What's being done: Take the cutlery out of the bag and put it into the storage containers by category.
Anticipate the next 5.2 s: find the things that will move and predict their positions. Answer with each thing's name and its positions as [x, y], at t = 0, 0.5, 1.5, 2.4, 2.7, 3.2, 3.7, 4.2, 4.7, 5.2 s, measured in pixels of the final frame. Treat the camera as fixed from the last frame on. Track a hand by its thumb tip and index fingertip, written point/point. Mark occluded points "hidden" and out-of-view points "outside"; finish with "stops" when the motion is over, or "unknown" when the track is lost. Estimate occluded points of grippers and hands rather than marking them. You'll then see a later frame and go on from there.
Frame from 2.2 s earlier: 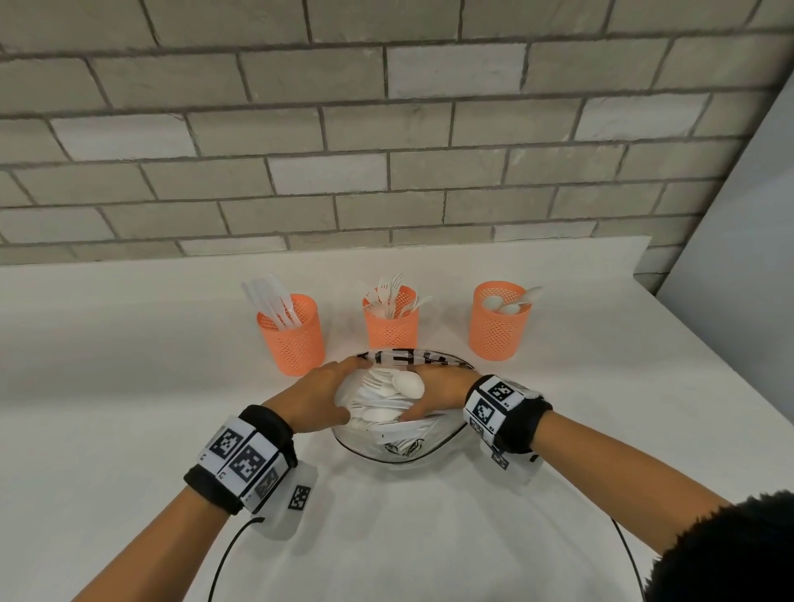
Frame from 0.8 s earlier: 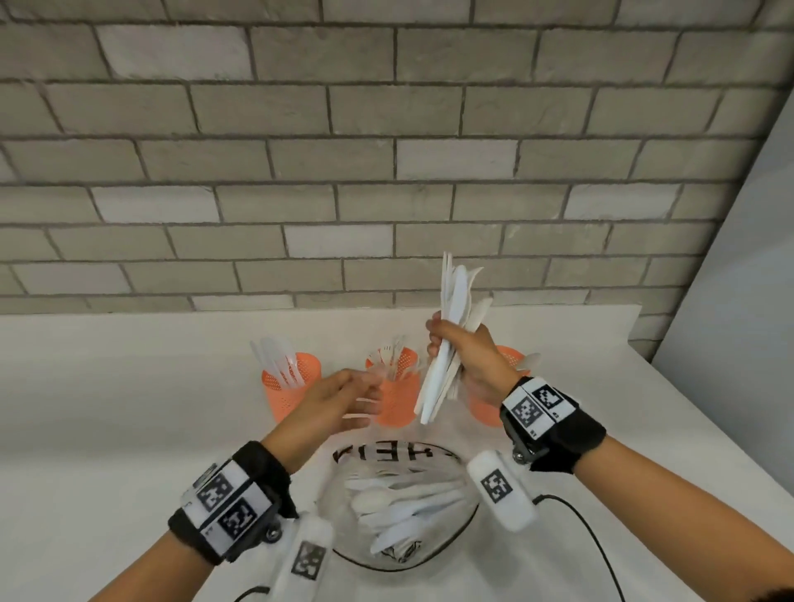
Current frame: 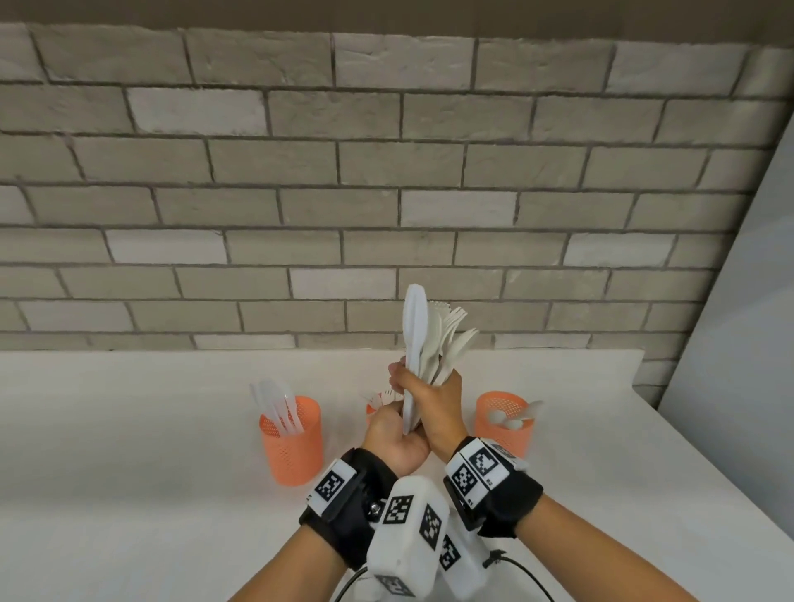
bunch of white plastic cutlery: [426, 356] [449, 381] [431, 398] [437, 402] [440, 404] [422, 413] [426, 416] [402, 409] [432, 405] [437, 411]
few white plastic knives: hidden hidden [396, 388] [404, 388] [353, 347] [285, 385] hidden hidden hidden hidden
white plastic knife: hidden hidden hidden hidden hidden hidden hidden [393, 395] [399, 380] [383, 374]
left hand: [418, 400]/[435, 387] [412, 396]/[419, 390] [395, 369]/[401, 372] [404, 365]/[410, 373] [347, 325]/[346, 322] [289, 374]/[267, 335] [311, 371]/[305, 350] [406, 347]/[396, 349] [392, 330]/[395, 334] [380, 339]/[368, 328]
right hand: [391, 371]/[401, 366] [421, 399]/[425, 401] [406, 404]/[399, 415] [413, 401]/[400, 411] [413, 405]/[403, 417] [395, 420]/[397, 424] [396, 421]/[397, 423] [376, 419]/[378, 420] [406, 391]/[398, 411] [420, 398]/[407, 408]

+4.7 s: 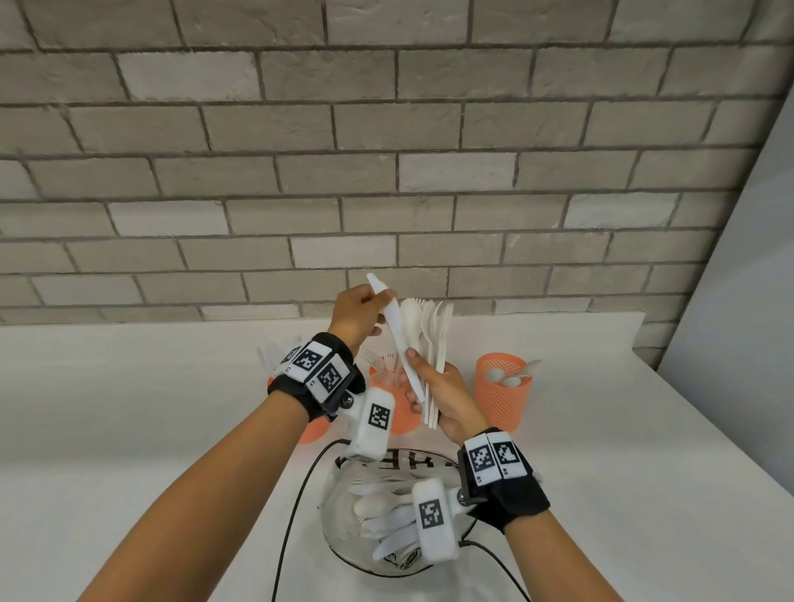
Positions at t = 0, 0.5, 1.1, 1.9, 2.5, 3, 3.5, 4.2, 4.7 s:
bunch of white plastic cutlery: [431, 360] [436, 367] [442, 372] [432, 375] [452, 383] [455, 382] [458, 379] stops
white plastic knife: [398, 338] [384, 333] [296, 350] hidden hidden hidden hidden hidden hidden
few white plastic forks: hidden hidden hidden hidden [433, 361] [417, 345] [379, 337] [410, 362] [413, 336]
left hand: [391, 290]/[394, 295] [379, 299]/[367, 290] [293, 321]/[283, 297] [396, 315]/[406, 318] [421, 316]/[416, 315] [400, 316]/[411, 316] [405, 315]/[403, 320] [433, 337]/[432, 349] [419, 309]/[427, 312]
right hand: [405, 348]/[397, 367] [420, 354]/[407, 365] [425, 357]/[415, 367] [420, 359]/[410, 372] [443, 354]/[422, 369] [442, 358]/[427, 371] [445, 348]/[434, 375] [446, 355]/[429, 365] [442, 353]/[428, 360]

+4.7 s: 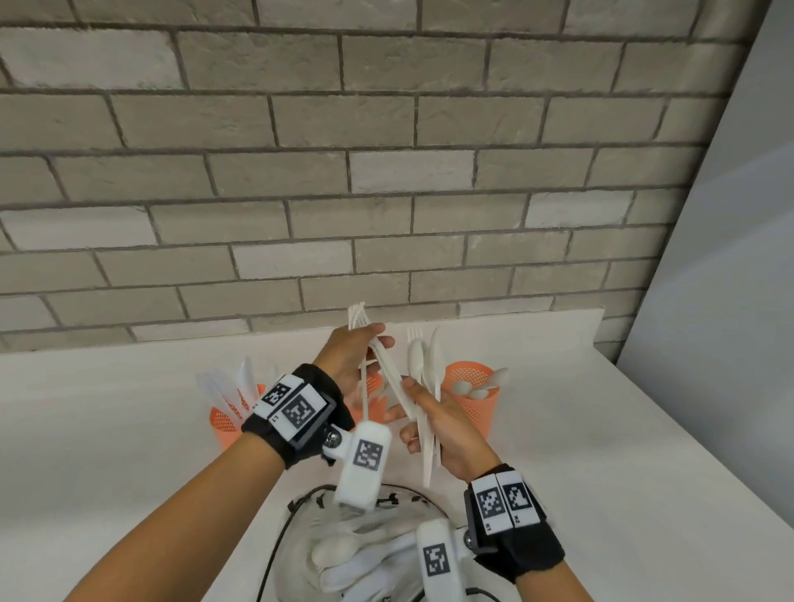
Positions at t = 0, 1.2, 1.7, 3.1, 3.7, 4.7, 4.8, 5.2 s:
bunch of white plastic cutlery: [426, 403] [455, 402] [456, 405] [452, 411] [461, 408] [459, 387] [456, 371] hidden
few white plastic forks: [371, 356] [358, 373] [367, 387] hidden hidden hidden hidden hidden
white plastic fork: hidden hidden [437, 381] [357, 316] [375, 382] hidden hidden hidden
left hand: [377, 325]/[386, 328] [370, 343]/[364, 348] [368, 345]/[367, 342] [332, 277]/[338, 263] [360, 379]/[374, 361] [374, 334]/[367, 302] [365, 336]/[367, 309] unknown
right hand: [404, 375]/[388, 384] [448, 374]/[421, 388] [441, 378]/[419, 388] [441, 374]/[420, 401] [458, 384]/[436, 389] [455, 360]/[436, 361] [454, 351]/[434, 349] unknown

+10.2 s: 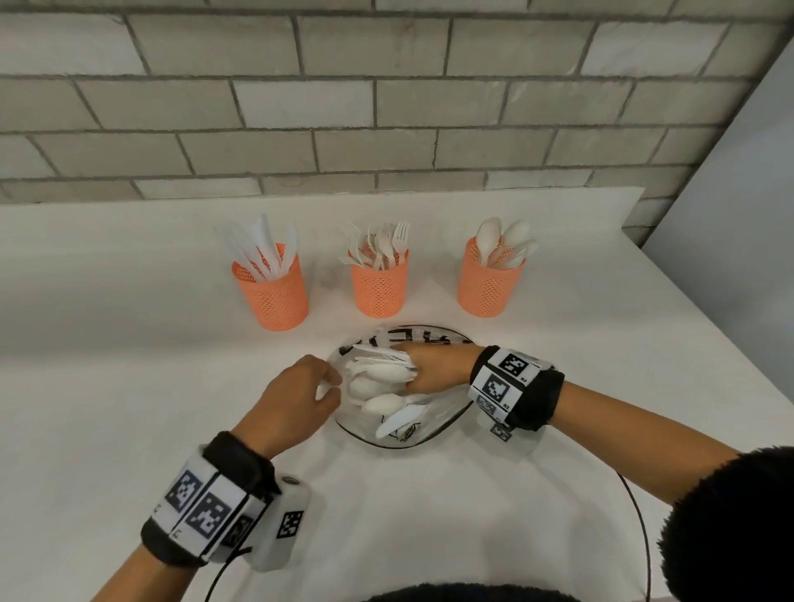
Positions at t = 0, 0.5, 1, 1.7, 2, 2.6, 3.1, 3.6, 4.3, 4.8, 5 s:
bunch of white plastic cutlery: [383, 370] [387, 324] [413, 213] [412, 212] [414, 194] [400, 208] [406, 208] [421, 228] [396, 247] [386, 251] [388, 254]
pair of white plastic knives: hidden hidden hidden hidden hidden [379, 191] [366, 177] [254, 171] [277, 252] hidden hidden
left hand: [338, 384]/[342, 374] [336, 380]/[329, 359] [372, 246]/[411, 278] [390, 242]/[411, 233] [376, 231]/[385, 219] [376, 159]/[380, 170] [341, 143]/[367, 152] [249, 152]/[260, 128] [255, 234]/[262, 209] [343, 163]/[351, 180] [374, 173]/[371, 193]
right hand: [389, 394]/[382, 373] [386, 356]/[371, 328] [386, 205]/[390, 217] [377, 233]/[381, 223] [405, 226]/[415, 219] [402, 231]/[423, 210] [413, 236]/[428, 222] [394, 219]/[398, 227] [370, 234]/[366, 241] [357, 245]/[360, 251] [353, 253]/[361, 255]

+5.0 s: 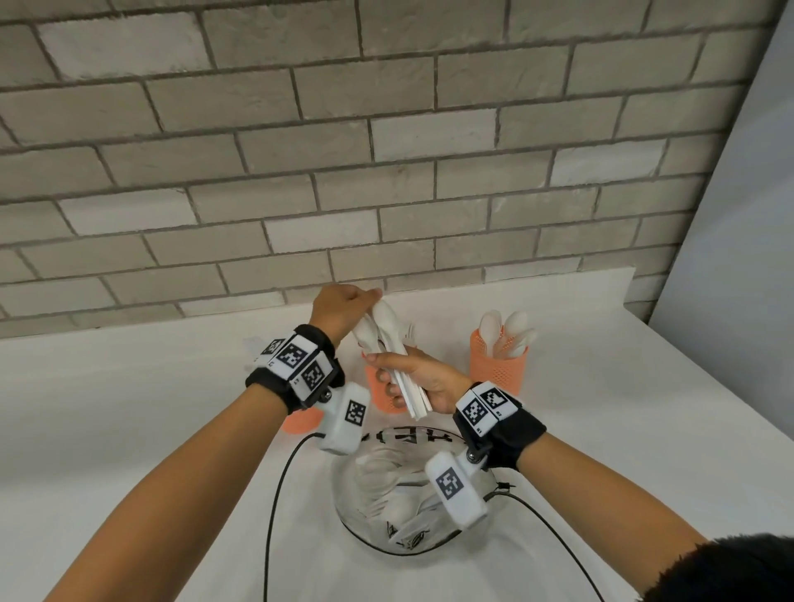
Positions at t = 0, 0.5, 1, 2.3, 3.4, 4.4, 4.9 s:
bunch of white plastic cutlery: [396, 356] [393, 351] [395, 348] [408, 347] [404, 367] [409, 356] [418, 359]
white plastic knife: hidden [379, 326] [374, 320] [291, 356] hidden hidden hidden
white plastic fork: hidden hidden hidden hidden hidden [397, 335] [396, 307]
left hand: [379, 287]/[377, 304] [344, 266]/[346, 280] [351, 277]/[347, 284] [279, 333]/[279, 319] [382, 315]/[386, 317] [388, 301]/[388, 303] [400, 289]/[403, 297]
right hand: [363, 359]/[370, 360] [379, 323]/[368, 350] [387, 318]/[364, 349] [387, 333]/[376, 337] [392, 347]/[374, 362] [396, 345]/[380, 363] [395, 355]/[389, 354]

